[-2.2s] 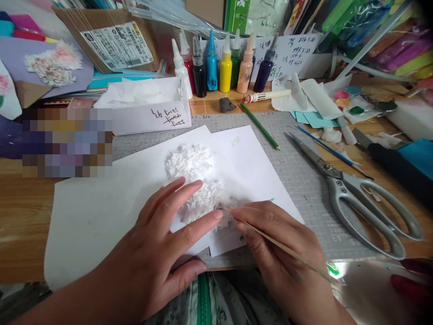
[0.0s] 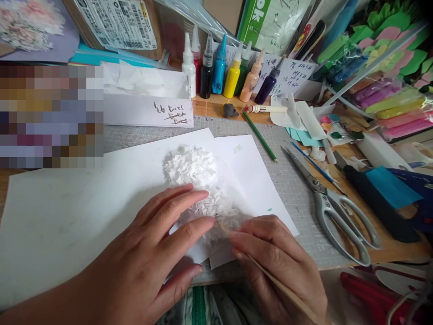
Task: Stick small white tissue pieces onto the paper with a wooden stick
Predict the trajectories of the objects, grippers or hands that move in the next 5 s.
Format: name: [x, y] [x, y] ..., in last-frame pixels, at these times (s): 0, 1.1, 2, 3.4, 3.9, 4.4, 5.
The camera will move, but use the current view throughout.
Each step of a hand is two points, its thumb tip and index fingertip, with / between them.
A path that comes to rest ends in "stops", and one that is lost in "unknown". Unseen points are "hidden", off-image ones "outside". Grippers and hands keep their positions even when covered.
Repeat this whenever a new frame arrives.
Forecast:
thin wooden stick: [271, 276] [279, 266] [270, 263] hidden hidden [305, 262] [343, 268]
small white tissue piece: hidden hidden hidden hidden [136, 77] [114, 70] [225, 223]
left hand: [190, 248]/[211, 226] [191, 246]/[216, 231] [193, 242]/[214, 217] [29, 41]/[76, 58] [124, 80]/[132, 89] [104, 53]/[110, 66] [202, 225]/[208, 235]
right hand: [242, 250]/[230, 241] [242, 239]/[230, 226] [242, 244]/[231, 233] unknown

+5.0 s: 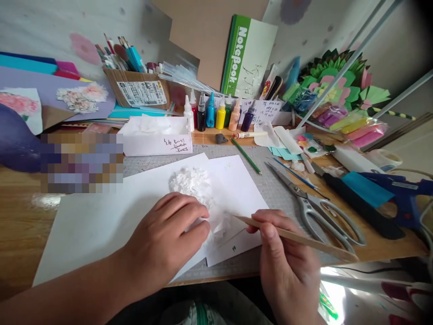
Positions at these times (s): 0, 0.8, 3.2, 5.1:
thin wooden stick: [294, 237] [236, 229] [274, 246] hidden
white paper sheet with tissue flowers: [129, 226] [129, 226] [190, 240] [188, 223]
small white tissue piece: [216, 221] [203, 219] hidden hidden
left hand: [198, 223]/[204, 232] [194, 211]/[200, 215] outside [138, 268]/[149, 247]
right hand: [263, 223]/[252, 216] [221, 221]/[213, 226] [246, 250]/[246, 239] [207, 135]/[208, 128]

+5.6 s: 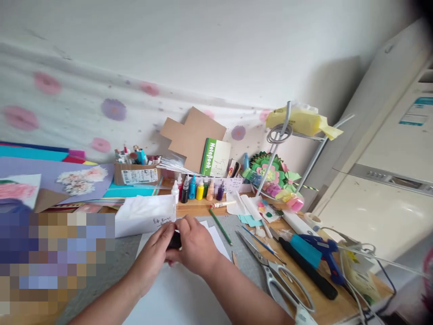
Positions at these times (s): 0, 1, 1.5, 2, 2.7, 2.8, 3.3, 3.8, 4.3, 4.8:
dark grey clay lump: [175, 240] [160, 253] [168, 252] [165, 255] [164, 245] [165, 248] [162, 234] [145, 248] [129, 239] hidden
small dark grey clay ball: hidden hidden hidden hidden hidden hidden [200, 223] [210, 226] hidden hidden
left hand: [176, 224]/[178, 232] [173, 231]/[170, 242] [177, 237]/[172, 245] [178, 231]/[175, 244] [167, 224]/[169, 240] [168, 224]/[169, 240] [171, 224]/[169, 232] [166, 222]/[168, 227] [140, 213]/[150, 225] [107, 218]/[141, 204]
right hand: [160, 257]/[173, 234] [162, 251]/[167, 240] [171, 244]/[170, 246] [175, 241]/[177, 243] [162, 252]/[161, 243] [166, 249]/[163, 247] [199, 224]/[198, 225] [207, 213]/[206, 212] [146, 259]/[142, 239] [55, 299]/[83, 228]

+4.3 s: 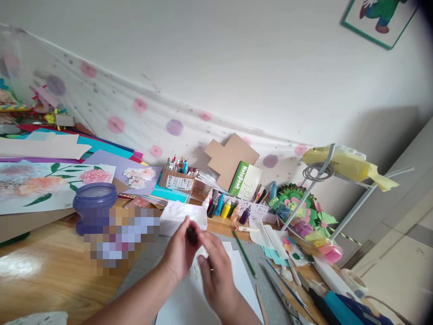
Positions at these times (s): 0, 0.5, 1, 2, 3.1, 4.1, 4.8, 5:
dark grey clay lump: [191, 236] hidden hidden [189, 242] hidden hidden [232, 291] [214, 293]
left hand: [192, 215]/[196, 228] [172, 213]/[191, 207] [178, 218]/[198, 213] [195, 227]/[198, 222] [189, 220]/[208, 212] [194, 226]/[206, 220] [196, 223]/[197, 221] [202, 230]/[203, 232]
right hand: [198, 257]/[197, 239] [149, 266]/[166, 217] [158, 262]/[177, 216] [219, 213]/[217, 207] [161, 274]/[176, 222] [160, 304]/[167, 251] [234, 291]/[225, 272] [215, 304]/[209, 277]

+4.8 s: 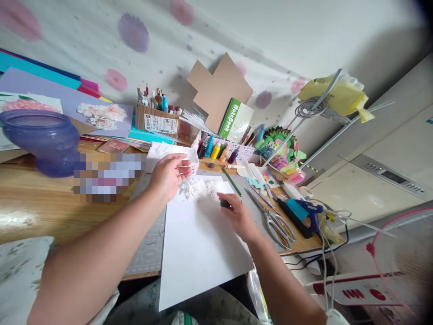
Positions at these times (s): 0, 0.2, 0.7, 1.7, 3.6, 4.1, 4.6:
dark grey clay lump: [225, 204] [210, 207] [210, 208] hidden [203, 206] stops
small dark grey clay ball: [211, 165] [211, 165] [211, 165] hidden [203, 163] stops
left hand: [186, 157]/[187, 157] [194, 163]/[195, 165] [186, 187]/[187, 192] [213, 221]/[213, 225] unknown
right hand: [225, 205]/[217, 194] [210, 214]/[203, 199] [209, 210]/[205, 201] unknown

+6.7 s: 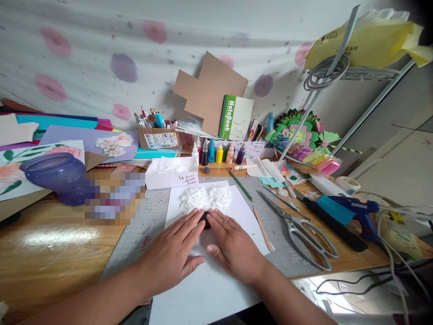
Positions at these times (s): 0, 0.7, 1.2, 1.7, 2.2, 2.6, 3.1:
dark grey clay lump: [206, 219] [202, 221] [205, 220] [206, 222] [203, 226] [201, 226] [198, 228]
left hand: [203, 260]/[206, 224] [202, 256]/[201, 224] [202, 262]/[203, 220] [201, 258]/[202, 222] [200, 255]/[203, 229] [202, 258]/[204, 229] [199, 254]/[200, 235]
right hand: [205, 249]/[207, 217] [201, 252]/[201, 219] [202, 259]/[204, 221] [207, 247]/[207, 217] [204, 243]/[205, 216] [203, 242]/[202, 216] [200, 252]/[200, 222]

